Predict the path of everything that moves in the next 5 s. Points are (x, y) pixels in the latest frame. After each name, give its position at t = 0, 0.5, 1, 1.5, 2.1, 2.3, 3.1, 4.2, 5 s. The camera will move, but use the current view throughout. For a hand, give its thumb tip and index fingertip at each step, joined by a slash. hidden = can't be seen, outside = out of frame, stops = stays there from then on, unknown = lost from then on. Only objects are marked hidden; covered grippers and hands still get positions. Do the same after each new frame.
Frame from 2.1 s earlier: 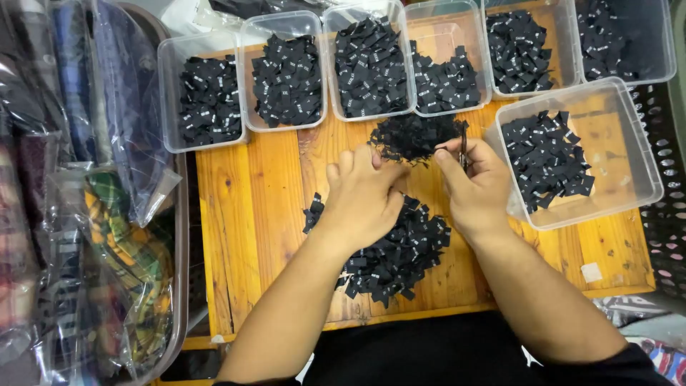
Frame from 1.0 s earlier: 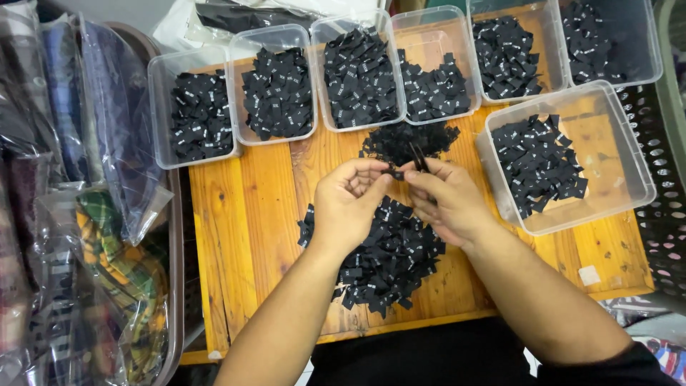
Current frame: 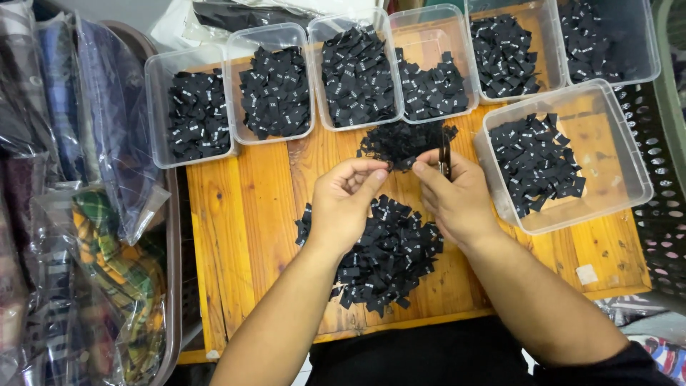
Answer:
black thread snips: (445, 153) (436, 153) (427, 181) (423, 184) (406, 176) (408, 175) (397, 181) (396, 180) (397, 174)
small black fabric label: (400, 165) (399, 166) (390, 180) (387, 175) (379, 171) (378, 169) (379, 171) (383, 171) (385, 171)
left hand: (383, 173)/(384, 163) (391, 175)/(389, 163) (391, 185)/(386, 176) (388, 178)/(388, 169) (382, 177)/(376, 164) stops
right hand: (414, 164)/(413, 161) (408, 167)/(408, 166) (399, 186)/(399, 177) (397, 185)/(397, 172) (409, 187)/(407, 171) (414, 182)/(409, 170) (402, 190)/(398, 176) (397, 185)/(395, 175) (398, 177)/(395, 173)

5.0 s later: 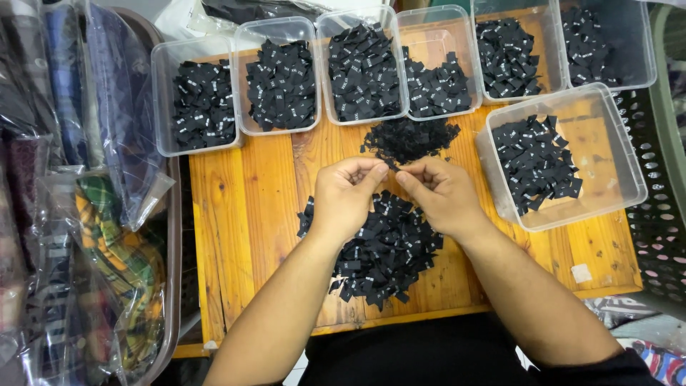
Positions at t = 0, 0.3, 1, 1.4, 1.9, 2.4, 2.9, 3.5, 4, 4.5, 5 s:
black thread snips: (399, 168) (403, 169) (398, 173) (397, 173) (396, 171) (397, 171) (397, 172) (408, 163) (412, 180) (411, 179) (409, 162)
right hand: (400, 172)/(397, 168) (409, 173)/(405, 168) (404, 180)/(400, 174) (403, 177)/(399, 171) (400, 174)/(395, 169) (402, 175)/(398, 168) (402, 172)/(397, 168) (418, 166)/(409, 158) (403, 182)/(403, 171) (403, 179)/(401, 172) (416, 168)/(413, 158)

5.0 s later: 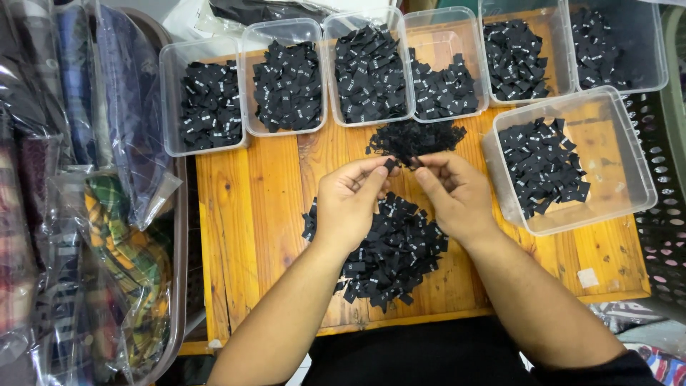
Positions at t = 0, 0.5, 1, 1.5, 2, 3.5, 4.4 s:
black thread snips: (415, 163) (439, 170) (435, 168) (567, 153) (457, 177) (411, 192) (402, 169)
small black fabric label: (389, 165) (396, 171) (406, 175) hidden hidden hidden hidden
small black fabric label: hidden hidden hidden hidden (391, 191) (370, 157) (380, 159)
left hand: (382, 170)/(391, 158) (385, 179)/(395, 162) (393, 187)/(403, 162) (373, 193)/(381, 189) (378, 188)/(384, 182) (359, 155)/(368, 148) (372, 161)/(374, 153)
right hand: (422, 169)/(419, 159) (415, 168)/(411, 164) (410, 172)/(412, 169) (543, 131)/(555, 139) (436, 168)/(423, 155) (405, 201)/(391, 192) (411, 177)/(398, 166)

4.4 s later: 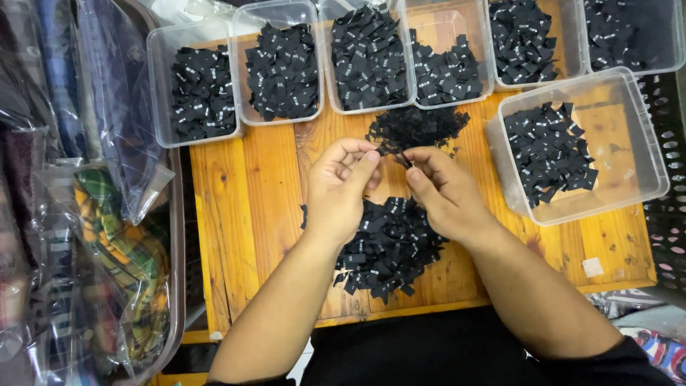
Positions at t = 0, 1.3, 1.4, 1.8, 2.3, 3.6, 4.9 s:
black thread snips: (405, 162) (402, 167) (402, 167) (403, 167) (402, 167) (419, 152) (401, 162)
small black fabric label: (382, 151) (392, 160) (392, 160) (395, 160) (395, 160) (387, 152) (390, 157)
left hand: (374, 154)/(376, 145) (386, 159)/(388, 153) (386, 158)/(388, 154) (390, 161)/(391, 156) (391, 161)/(392, 156) (383, 155)/(381, 145) (389, 161)/(377, 142)
right hand: (414, 170)/(401, 158) (406, 172)/(404, 165) (406, 172)/(404, 165) (407, 172)/(403, 165) (405, 172)/(403, 168) (428, 154)/(421, 146) (412, 172)/(410, 160)

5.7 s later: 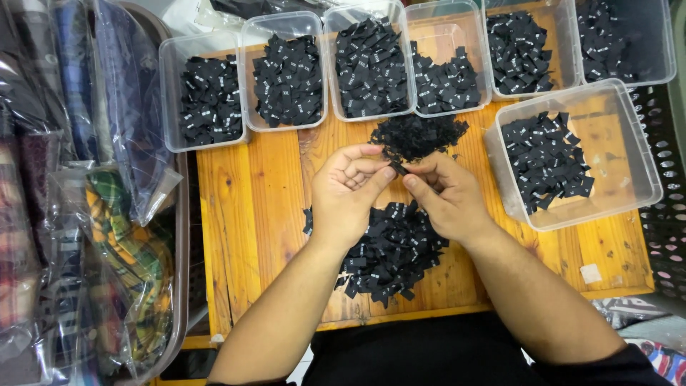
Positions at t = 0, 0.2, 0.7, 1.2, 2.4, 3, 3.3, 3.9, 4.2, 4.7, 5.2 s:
black thread snips: (400, 169) (401, 169) (420, 147) (372, 155) (389, 156) (420, 170) (423, 177) (412, 179) (424, 173) (422, 175) (408, 165)
small black fabric label: (392, 164) (394, 165) (380, 162) (383, 179) hidden hidden hidden hidden hidden hidden hidden
small black fabric label: hidden hidden hidden hidden hidden (385, 190) (387, 185) (368, 175) (380, 183) (384, 182) (376, 169)
left hand: (391, 170)/(377, 147) (391, 170)/(378, 147) (373, 159)/(377, 145) (390, 187)/(392, 167) (356, 200)/(371, 189) (376, 193)/(377, 182) (375, 189)/(373, 176) (368, 182)/(357, 161) (376, 190)/(374, 166) (379, 187)/(376, 162) (371, 175)/(375, 168)
right hand: (410, 177)/(407, 169) (410, 175)/(407, 170) (428, 154)/(419, 145) (378, 191)/(378, 156) (388, 164)/(403, 162) (401, 182)/(395, 168) (399, 187)/(396, 177) (386, 182)/(386, 171) (396, 177)/(394, 166) (393, 183)/(393, 176) (409, 169)/(390, 179)

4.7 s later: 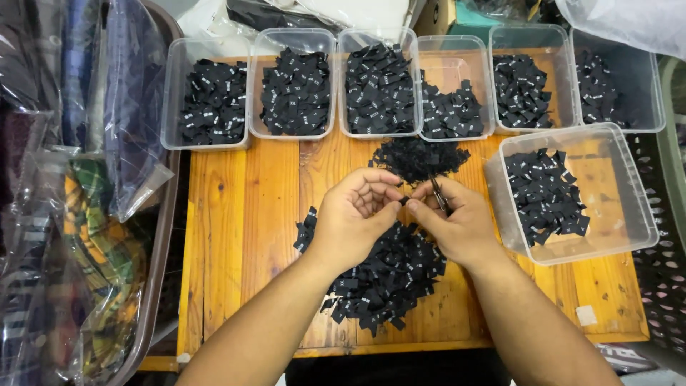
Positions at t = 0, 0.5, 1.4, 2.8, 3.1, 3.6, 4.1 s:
black thread snips: (441, 197) (428, 186) (406, 195) (405, 193) (404, 192) (407, 184) (435, 184)
small black fabric label: (403, 200) (396, 186) (398, 190) (399, 188) (399, 187) (398, 184) (400, 191)
left hand: (399, 205)/(399, 179) (391, 191)/(395, 185) (393, 192)/(396, 186) (394, 191)/(397, 187) (393, 190)/(395, 187) (393, 189)/(396, 185) (387, 190)/(403, 183)
right hand: (409, 203)/(410, 196) (430, 190)/(407, 199) (413, 205)/(405, 197) (412, 201)/(410, 195) (410, 200)/(409, 196) (418, 190)/(412, 189) (411, 190)/(411, 188)

